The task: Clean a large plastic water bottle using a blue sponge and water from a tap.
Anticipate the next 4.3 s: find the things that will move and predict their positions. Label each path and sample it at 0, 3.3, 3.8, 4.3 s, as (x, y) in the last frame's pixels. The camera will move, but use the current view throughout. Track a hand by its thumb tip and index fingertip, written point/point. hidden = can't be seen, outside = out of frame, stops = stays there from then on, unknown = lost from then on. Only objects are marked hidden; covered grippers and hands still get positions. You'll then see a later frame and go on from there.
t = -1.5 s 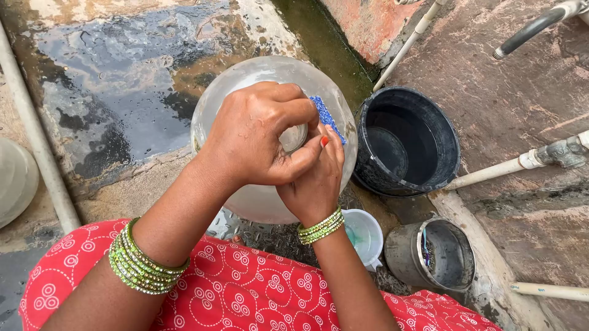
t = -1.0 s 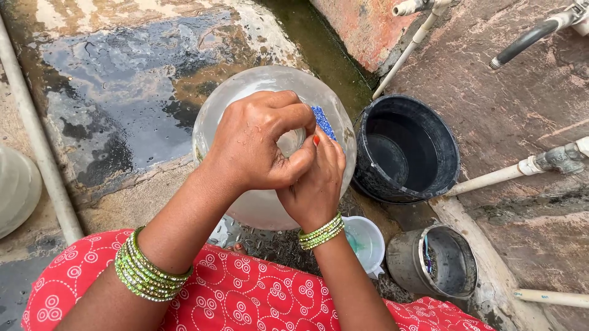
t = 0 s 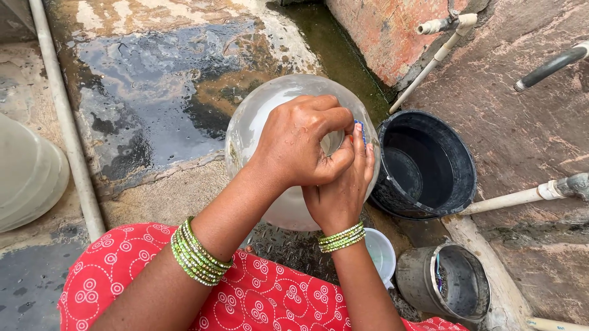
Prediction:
right hand: (303, 161)/(334, 127) (295, 174)/(331, 135) stops

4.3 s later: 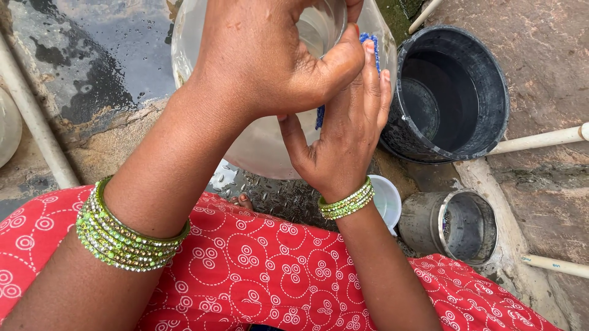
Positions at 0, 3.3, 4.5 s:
large clear plastic water bottle: (281, 81) (335, 159) (308, 136)
blue scrub sponge: (368, 51) hidden (353, 126)
right hand: (283, 111)/(338, 52) (327, 157)/(367, 100) (297, 138)/(343, 80)

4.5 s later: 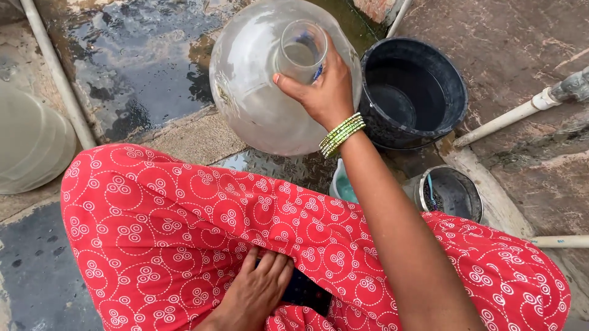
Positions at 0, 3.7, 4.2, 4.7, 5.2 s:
large clear plastic water bottle: (283, 78) (259, 55) stops
blue scrub sponge: (316, 64) (289, 22) hidden hidden hidden
left hand: (279, 292)/(289, 258) (317, 176)/(311, 182) outside outside outside
right hand: (275, 77)/(303, 31) (254, 35)/outside (279, 41)/(292, 26) (246, 44)/outside (248, 42)/outside

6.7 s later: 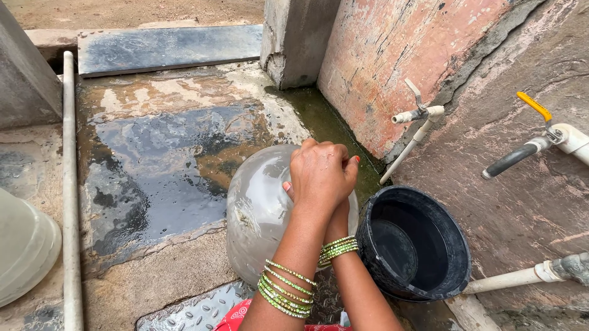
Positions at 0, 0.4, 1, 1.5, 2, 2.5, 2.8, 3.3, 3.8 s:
large clear plastic water bottle: (288, 216) (288, 216) (303, 225) (322, 224) (315, 218) (308, 218) (305, 216) (300, 215) (311, 205)
blue scrub sponge: hidden hidden hidden hidden (346, 201) (339, 197) (322, 204) (291, 215) (259, 227)
left hand: (355, 160)/(343, 162) (356, 160)/(344, 161) (367, 181)/(353, 158) (370, 190)/(360, 163) (364, 178)/(347, 155) (357, 171)/(337, 148) (356, 168)/(336, 145) (351, 162)/(328, 139) (352, 175)/(333, 143)
right hand: (280, 192)/(326, 161) (281, 196)/(315, 166) (315, 197)/(325, 176) (326, 200)/(341, 165) (324, 202)/(338, 176) (317, 200)/(335, 170) (312, 202)/(336, 168) (309, 206)/(341, 168) (269, 267)/(271, 213)

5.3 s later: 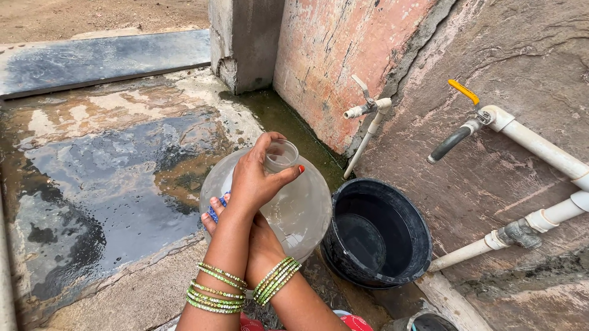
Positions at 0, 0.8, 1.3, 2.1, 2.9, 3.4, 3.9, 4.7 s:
large clear plastic water bottle: (266, 204) (266, 205) (260, 206) (262, 207) (249, 213) hidden hidden (242, 219)
blue scrub sponge: (218, 208) (217, 207) (207, 205) (207, 205) (203, 203) hidden hidden (250, 210)
left hand: (300, 172)/(282, 141) (301, 169)/(281, 136) (322, 144)/(266, 141) (318, 141)/(263, 151) (453, 230)/(430, 248) outside outside (265, 154)/(247, 149)
right hand: (217, 244)/(203, 211) (216, 243)/(203, 211) (212, 229)/(198, 208) (204, 228)/(193, 211) (186, 242)/(182, 212) unknown

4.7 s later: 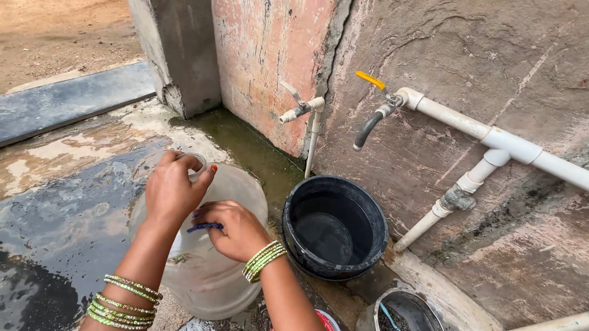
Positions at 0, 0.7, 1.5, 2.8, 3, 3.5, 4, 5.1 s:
large clear plastic water bottle: (201, 237) (200, 241) (211, 243) (209, 246) (201, 245) (201, 240) (201, 241) (220, 248)
blue scrub sponge: (206, 226) (229, 197) (232, 195) (231, 192) (234, 195) (237, 192) (238, 202) hidden
left hand: (213, 170)/(197, 168) (203, 187)/(180, 183) (199, 189)/(198, 186) (183, 187)/(190, 180) (206, 172)/(202, 161) (219, 174)/(219, 170) (225, 175)/(222, 171) (242, 204)/(248, 191)
right hand: (212, 231)/(197, 226) (233, 209)/(227, 189) (237, 211)/(231, 187) (236, 209)/(229, 186) (235, 209)/(230, 188) (241, 200)/(235, 185) (215, 223)/(234, 181) (225, 235)/(236, 197)

